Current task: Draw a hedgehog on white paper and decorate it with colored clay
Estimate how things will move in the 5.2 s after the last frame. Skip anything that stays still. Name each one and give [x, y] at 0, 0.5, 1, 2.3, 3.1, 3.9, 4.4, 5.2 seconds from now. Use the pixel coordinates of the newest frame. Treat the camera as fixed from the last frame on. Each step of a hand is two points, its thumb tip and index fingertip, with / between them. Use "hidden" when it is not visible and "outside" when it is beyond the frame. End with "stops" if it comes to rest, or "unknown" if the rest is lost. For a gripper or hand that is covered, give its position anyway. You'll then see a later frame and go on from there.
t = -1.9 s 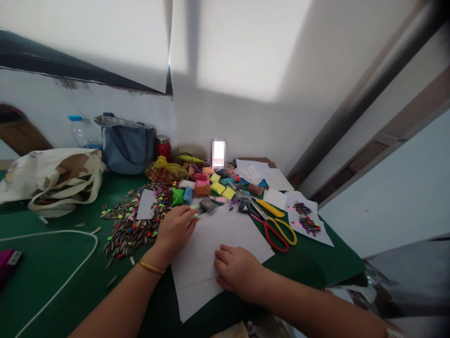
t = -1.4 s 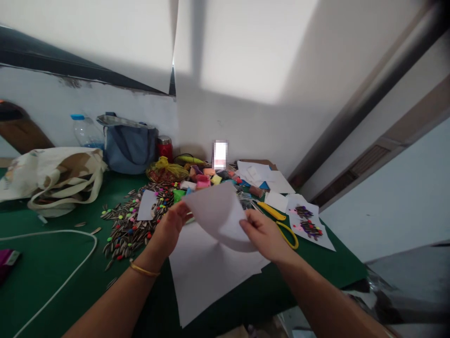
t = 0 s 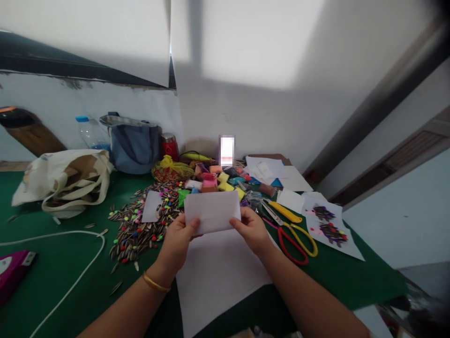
small white paper sheet: [212, 211] [222, 224] [220, 229] [219, 228] [220, 228] [223, 247] [219, 226] [218, 237]
left hand: [201, 218]/[200, 213] [209, 225]/[210, 218] [208, 224]/[207, 222] [206, 222]/[205, 223] [206, 221]/[205, 223] [209, 228]/[207, 231] [212, 228]/[211, 228] [196, 216]/[195, 220]
right hand: [231, 218]/[234, 216] [236, 214]/[238, 217] [233, 218]/[235, 216] [232, 217]/[234, 215] [233, 218]/[234, 216] [226, 235]/[227, 237] [229, 219]/[228, 222] [225, 227]/[227, 229]

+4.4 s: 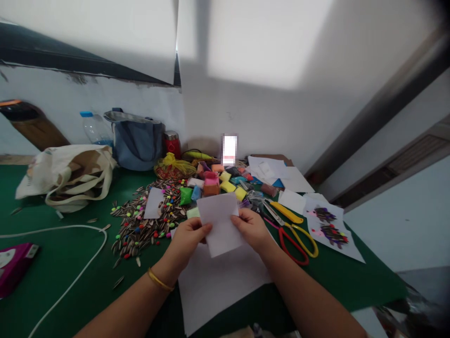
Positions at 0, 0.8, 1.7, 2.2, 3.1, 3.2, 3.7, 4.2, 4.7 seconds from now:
small white paper sheet: [221, 223] [220, 235] [218, 249] [230, 258] [233, 244] [231, 239] [221, 246] [226, 224] [217, 222]
left hand: [214, 225]/[213, 225] [199, 213]/[198, 217] [211, 237]/[208, 245] [208, 237]/[206, 248] [199, 218]/[199, 221] [199, 215]/[199, 212] [211, 225]/[212, 230] [215, 228]/[216, 213] [213, 225]/[212, 217]
right hand: [231, 217]/[230, 220] [227, 225]/[229, 227] [233, 228]/[231, 204] [234, 235]/[232, 240] [246, 227]/[243, 232] [248, 224]/[244, 229] [261, 233]/[256, 234] [246, 230]/[243, 241] [297, 244]/[290, 225]

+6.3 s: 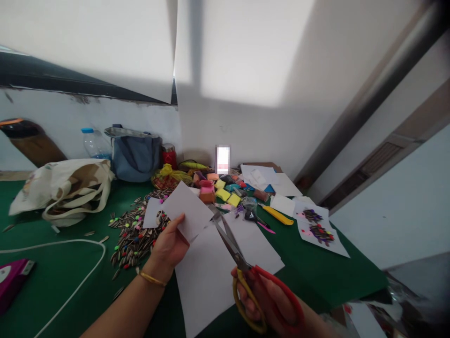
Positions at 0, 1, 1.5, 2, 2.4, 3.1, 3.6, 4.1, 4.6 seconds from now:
small white paper sheet: [187, 211] [194, 214] [191, 212] [193, 214] [199, 219] [203, 224] [204, 225] [207, 227] [208, 227]
red and yellow scissors: [248, 273] [241, 266] [241, 261] [242, 261] [241, 259] [240, 258] [241, 256] stops
left hand: [186, 216]/[186, 205] [194, 216]/[191, 209] [192, 215]/[187, 206] [192, 217]/[189, 208] [200, 221]/[199, 212] [202, 224]/[202, 214] [203, 225]/[204, 216] [205, 227]/[207, 220] [206, 227]/[207, 221]
right hand: [266, 277]/[239, 275] [263, 264]/[224, 265] [264, 254]/[228, 265] [268, 258]/[229, 267] [267, 254]/[227, 263] [267, 255]/[227, 262] [264, 252]/[227, 260] [261, 252]/[227, 260] [261, 251]/[230, 258]

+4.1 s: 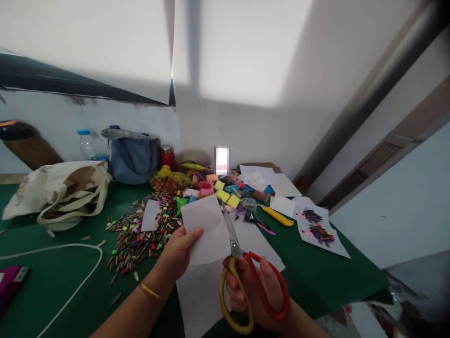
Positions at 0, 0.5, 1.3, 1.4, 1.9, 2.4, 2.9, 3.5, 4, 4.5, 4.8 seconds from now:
small white paper sheet: [207, 230] [207, 231] [212, 235] [212, 235] [212, 235] [212, 235] [213, 237] stops
red and yellow scissors: [241, 261] [242, 259] [245, 259] [245, 259] [245, 259] [245, 259] [247, 259] [247, 256] [246, 255] [253, 252] [278, 235]
left hand: [205, 230]/[206, 222] [205, 230]/[206, 224] [211, 235]/[212, 229] [211, 234]/[212, 229] [211, 235]/[213, 230] [210, 234]/[212, 229] [210, 236]/[212, 230] stops
right hand: [262, 256]/[227, 265] [262, 255]/[230, 262] [262, 248]/[237, 271] [263, 248]/[238, 275] [266, 249]/[238, 268] [267, 249]/[241, 272] [263, 248]/[239, 260] [262, 246]/[242, 258] [262, 245]/[242, 263] [265, 244]/[250, 272] [278, 239]/[278, 228]

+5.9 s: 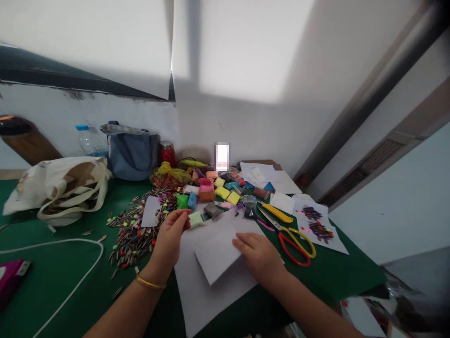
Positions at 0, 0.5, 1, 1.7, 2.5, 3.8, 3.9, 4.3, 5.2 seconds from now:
small white paper sheet: [220, 252] [234, 246] [219, 246] stops
black pen: hidden hidden [264, 209] [244, 225] [238, 228] [242, 234] [238, 239] [230, 249] [227, 254]
left hand: [192, 215]/[194, 214] [227, 266]/[235, 246] unknown
right hand: [244, 249]/[232, 241] [257, 235]/[252, 228] [269, 213]/[266, 208] [240, 223]/[238, 222] [232, 237]/[228, 221] [228, 233]/[225, 231] [223, 238]/[221, 237] [217, 249]/[214, 251] [214, 255]/[211, 258]

